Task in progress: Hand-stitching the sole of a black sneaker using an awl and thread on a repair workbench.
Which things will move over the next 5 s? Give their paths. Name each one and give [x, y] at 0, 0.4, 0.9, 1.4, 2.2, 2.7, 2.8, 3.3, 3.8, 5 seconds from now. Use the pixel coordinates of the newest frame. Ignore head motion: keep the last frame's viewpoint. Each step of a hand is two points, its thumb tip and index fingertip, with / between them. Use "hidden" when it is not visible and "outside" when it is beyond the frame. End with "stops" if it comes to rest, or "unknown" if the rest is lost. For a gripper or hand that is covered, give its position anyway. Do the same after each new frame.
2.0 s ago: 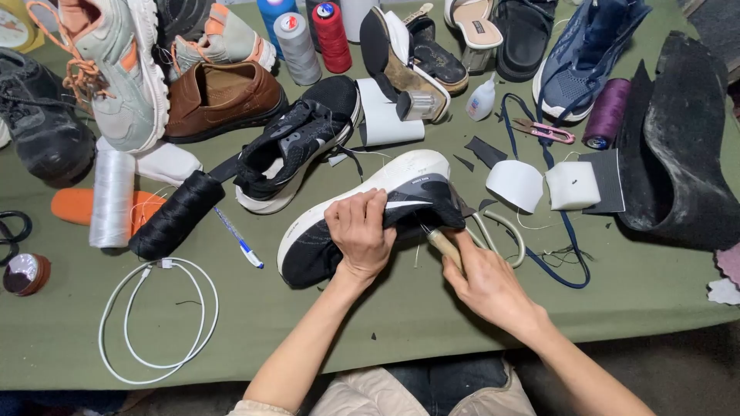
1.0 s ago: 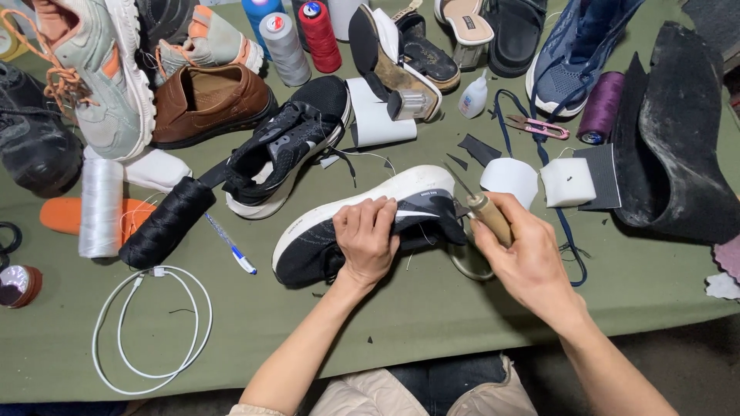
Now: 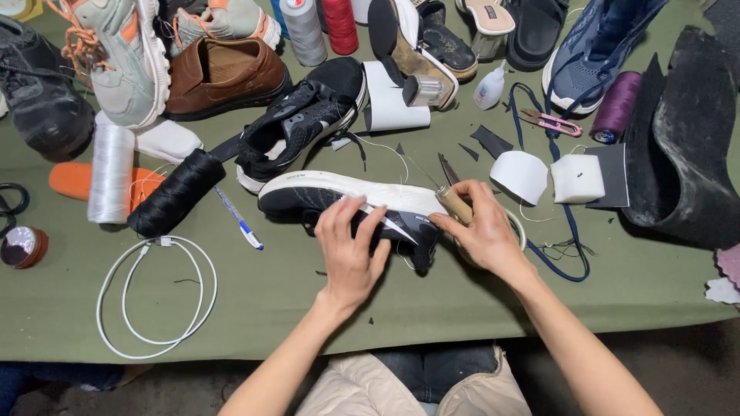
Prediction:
black sneaker with white sole: [353, 213] [349, 207] [342, 221] [346, 219] [366, 157] [368, 157] [369, 155] [372, 172] [349, 199] [347, 201]
wooden-handled awl: [454, 205] [451, 198] [440, 232] [441, 224] [425, 215] [464, 168] [478, 163] [513, 149] [436, 123] [428, 191]
white stitching thread: [393, 153] [393, 153] [393, 153] [393, 153] [410, 196] [419, 176] [420, 176] [435, 178] [405, 163] [404, 140]
left hand: [381, 230]/[382, 210] [394, 242]/[388, 219] [383, 256]/[386, 256] [393, 260]/[395, 250] [378, 204]/[377, 213] [387, 202]/[384, 205] [390, 200]/[385, 206] [388, 215]/[391, 223] [413, 211]/[404, 208] [354, 180]/[354, 172]
right hand: [435, 220]/[452, 196] [429, 204]/[441, 178] [418, 244]/[430, 225] [420, 231]/[432, 235] [404, 214]/[417, 203] [437, 165]/[430, 165] [448, 158]/[442, 159] [473, 147]/[462, 149] [410, 133]/[408, 121] [395, 221]/[436, 142]

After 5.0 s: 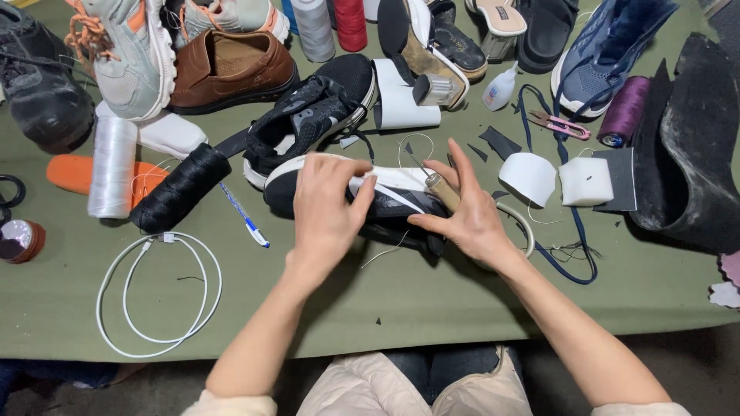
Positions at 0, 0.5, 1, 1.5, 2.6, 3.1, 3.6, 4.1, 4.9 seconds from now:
black sneaker with white sole: [361, 200] [363, 193] [361, 194] [356, 194] [364, 167] [373, 169] [375, 176] stops
wooden-handled awl: [442, 191] [443, 194] [442, 193] [445, 172] [441, 165] [454, 175] [456, 185] stops
left hand: [369, 179]/[369, 170] [413, 161]/[414, 160] [396, 192]/[393, 157] [392, 199]/[385, 172] [396, 160]/[394, 163] [412, 173]/[410, 167] [411, 184]/[415, 159] [409, 190]/[417, 169] [405, 187]/[414, 162]
right hand: [408, 221]/[451, 142] [410, 223]/[456, 142] [410, 221]/[446, 146] [415, 195]/[434, 154] [433, 167]/[437, 154] [441, 179]/[453, 170] [444, 192]/[455, 180] [445, 199]/[455, 188] [446, 198]/[456, 186]

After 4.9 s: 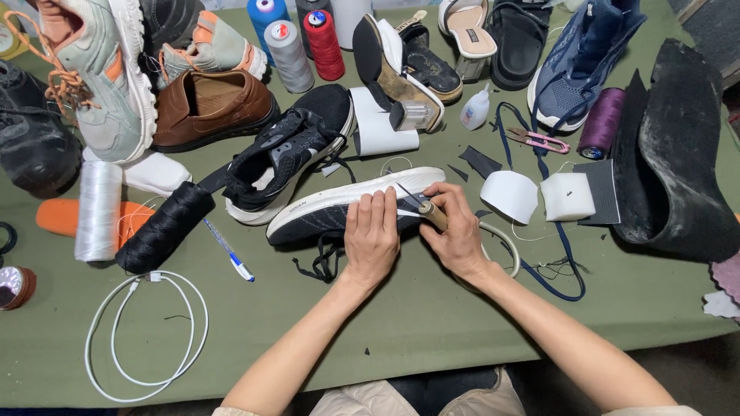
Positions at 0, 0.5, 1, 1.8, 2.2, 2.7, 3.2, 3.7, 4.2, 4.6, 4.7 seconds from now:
black sneaker with white sole: [356, 208] [353, 197] [372, 204] [364, 213] stops
wooden-handled awl: [434, 215] [453, 233] [458, 238] [416, 216] [418, 197] [411, 212] [404, 201] [407, 213] [408, 211] [403, 197] [401, 196]
left hand: [384, 214]/[390, 190] [375, 191]/[385, 175] [372, 173]/[368, 166] [374, 182]/[370, 171] [373, 181]/[369, 170] [374, 183]/[373, 170] [378, 183]/[370, 168] [375, 181]/[373, 170] stops
right hand: [426, 223]/[434, 212] [436, 232]/[450, 221] [456, 249]/[452, 218] [418, 223]/[412, 208] [417, 201]/[418, 196] [412, 215]/[416, 213] [405, 204]/[412, 200] [413, 218]/[413, 215] [410, 218]/[412, 213] [405, 201]/[411, 199] [402, 202]/[407, 202]

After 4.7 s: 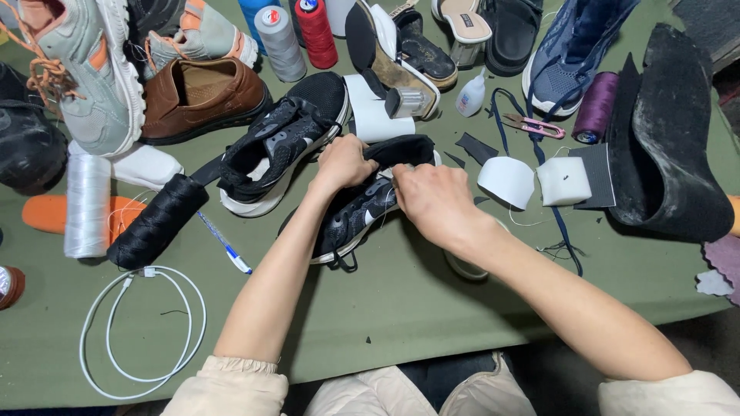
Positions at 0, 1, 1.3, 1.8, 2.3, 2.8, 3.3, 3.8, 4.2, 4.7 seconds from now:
black sneaker with white sole: [361, 200] [363, 202] [362, 201] [361, 203] [362, 203] [362, 203] [361, 201] [346, 216] [340, 214] [338, 212]
wooden-handled awl: [400, 179] [404, 183] [402, 183] [404, 181] [393, 183] [393, 181] [408, 197] hidden hidden hidden
left hand: [373, 162]/[369, 154] [374, 162]/[370, 155] [374, 161]/[370, 157] [375, 168]/[371, 162] [375, 169]/[370, 167] [374, 168]/[370, 168] [380, 176]/[377, 169] [384, 229]/[386, 224] [380, 227]/[384, 217] [377, 212]/[378, 208]
right hand: [402, 185]/[406, 185] [405, 189]/[407, 183] [404, 190]/[407, 184] [405, 187]/[404, 180] [403, 196]/[400, 182] [403, 195]/[400, 180] [410, 208]/[411, 179] [402, 237]/[390, 221] [391, 230]/[380, 226] [402, 230]/[393, 223]

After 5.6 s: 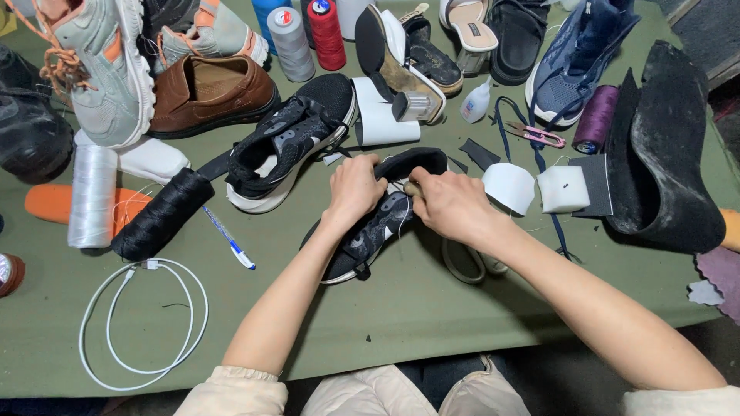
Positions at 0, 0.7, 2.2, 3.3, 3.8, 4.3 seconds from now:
right hand: [420, 196]/[417, 182] [421, 209]/[415, 187] [423, 192]/[421, 204] [432, 217]/[413, 194] [423, 209]/[415, 189] [422, 207]/[416, 188]

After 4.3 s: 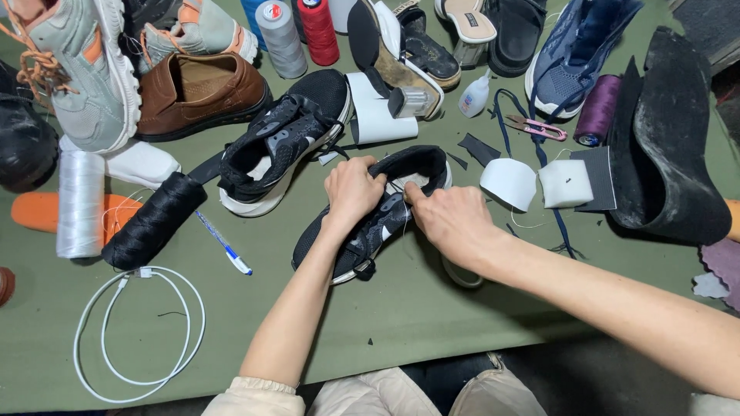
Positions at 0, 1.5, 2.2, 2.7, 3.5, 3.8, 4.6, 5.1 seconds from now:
black sneaker with white sole: [371, 214] [373, 219] [374, 217] [373, 217] [349, 210] [344, 210] [354, 209] [351, 203]
left hand: [380, 177]/[378, 177] [380, 180]/[383, 170] [383, 180]/[386, 168] [382, 180]/[385, 170] [387, 239]/[393, 211] [379, 239]/[385, 215] [391, 240]/[401, 218] [385, 224]/[394, 206]
right hand: [422, 206]/[415, 186] [417, 210]/[414, 190] [419, 214]/[414, 192] [414, 216]/[412, 194] [378, 230]/[380, 212] [372, 224]/[372, 209] [388, 215]/[383, 208] [386, 217]/[377, 216]

